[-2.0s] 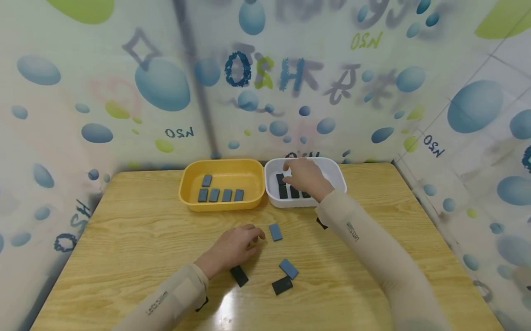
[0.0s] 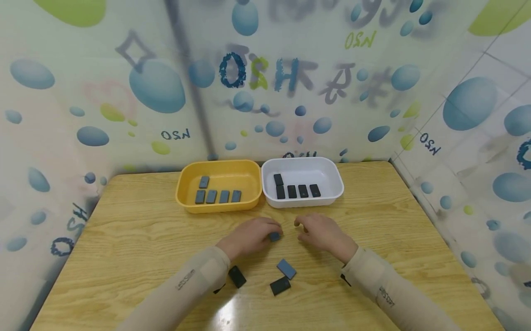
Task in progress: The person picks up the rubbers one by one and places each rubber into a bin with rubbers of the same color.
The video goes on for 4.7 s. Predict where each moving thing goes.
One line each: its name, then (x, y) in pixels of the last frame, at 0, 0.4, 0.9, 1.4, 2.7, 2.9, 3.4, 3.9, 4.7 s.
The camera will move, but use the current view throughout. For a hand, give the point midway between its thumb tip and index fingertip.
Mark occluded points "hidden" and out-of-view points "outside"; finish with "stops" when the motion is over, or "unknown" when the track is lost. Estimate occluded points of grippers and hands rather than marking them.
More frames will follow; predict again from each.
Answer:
blue rectangular rubber: (275, 235) (274, 236) (273, 238) (272, 239) (260, 233) (256, 228) (246, 208) (227, 187) (214, 174)
left hand: (273, 237) (273, 239) (272, 240) (272, 242) (259, 236) (255, 231) (248, 208) (229, 186) (213, 175)

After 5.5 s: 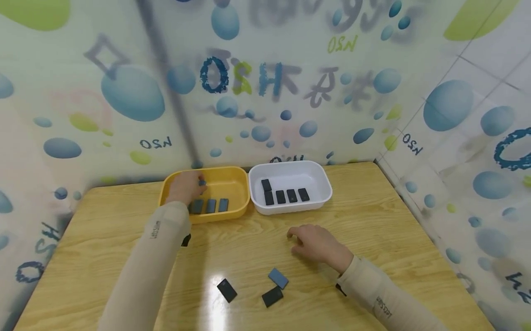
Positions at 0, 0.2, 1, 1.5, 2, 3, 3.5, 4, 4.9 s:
blue rectangular rubber: (202, 181) (203, 182) (203, 187) (202, 190) stops
left hand: (200, 185) (201, 185) (200, 188) (199, 183) (206, 190) (217, 231) (210, 237) (205, 237) (205, 238)
right hand: (286, 244) (287, 244) (287, 244) (286, 245) (286, 246) (275, 252) (258, 263) (236, 280) (217, 298)

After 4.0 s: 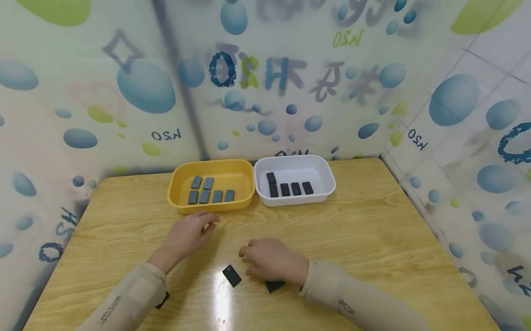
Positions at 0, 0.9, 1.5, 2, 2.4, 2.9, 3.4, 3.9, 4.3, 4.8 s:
black rectangular rubber: (231, 276) (230, 276) (227, 274) (231, 268) (239, 258) (254, 241) (265, 231) (272, 220) (279, 205) (283, 188)
left hand: (212, 224) (211, 226) (212, 225) (213, 225) (214, 224) (219, 226) (226, 228) (232, 233) (235, 235) (241, 240)
right hand: (240, 266) (222, 281) (224, 277) (228, 271) (235, 261) (249, 244) (259, 233) (264, 219) (271, 205) (276, 189)

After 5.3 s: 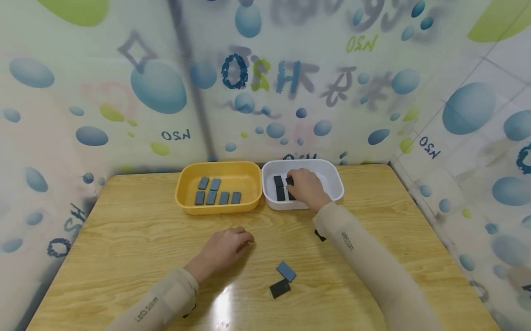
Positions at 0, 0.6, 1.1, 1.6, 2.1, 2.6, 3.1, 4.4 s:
black rectangular rubber: (290, 181) (288, 171) (288, 176) (288, 179) stops
left hand: (247, 245) (252, 244) (256, 244) (255, 245) (254, 245) (253, 244) (261, 249) (281, 272)
right hand: (283, 181) (283, 174) (284, 177) (284, 179) (285, 180) (286, 175) (284, 175) (293, 210)

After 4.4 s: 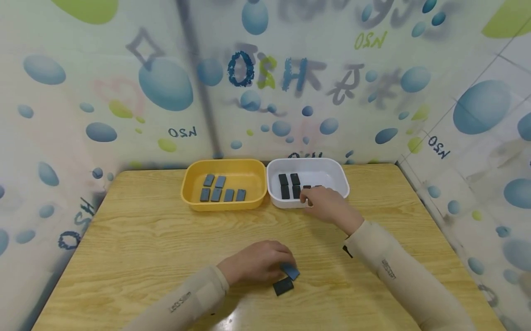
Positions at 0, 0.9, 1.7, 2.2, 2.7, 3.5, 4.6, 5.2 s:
blue rectangular rubber: (290, 271) (291, 271) (290, 271) (286, 268) (278, 261) (252, 240) (232, 194) (232, 180)
left hand: (285, 270) (288, 272) (287, 270) (283, 269) (276, 263) (252, 244) (232, 197) (231, 182)
right hand: (298, 208) (298, 230) (298, 232) (298, 233) (299, 234) (297, 233) (294, 236) (294, 236)

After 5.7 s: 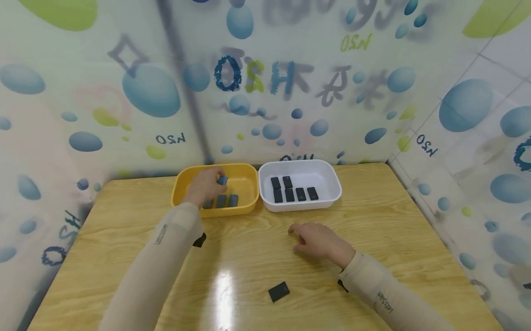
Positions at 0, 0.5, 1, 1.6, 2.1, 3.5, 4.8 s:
left hand: (221, 182) (220, 183) (221, 185) (221, 187) (221, 179) (234, 223) (233, 241)
right hand: (287, 241) (288, 242) (287, 243) (288, 244) (286, 246) (273, 269) (270, 298)

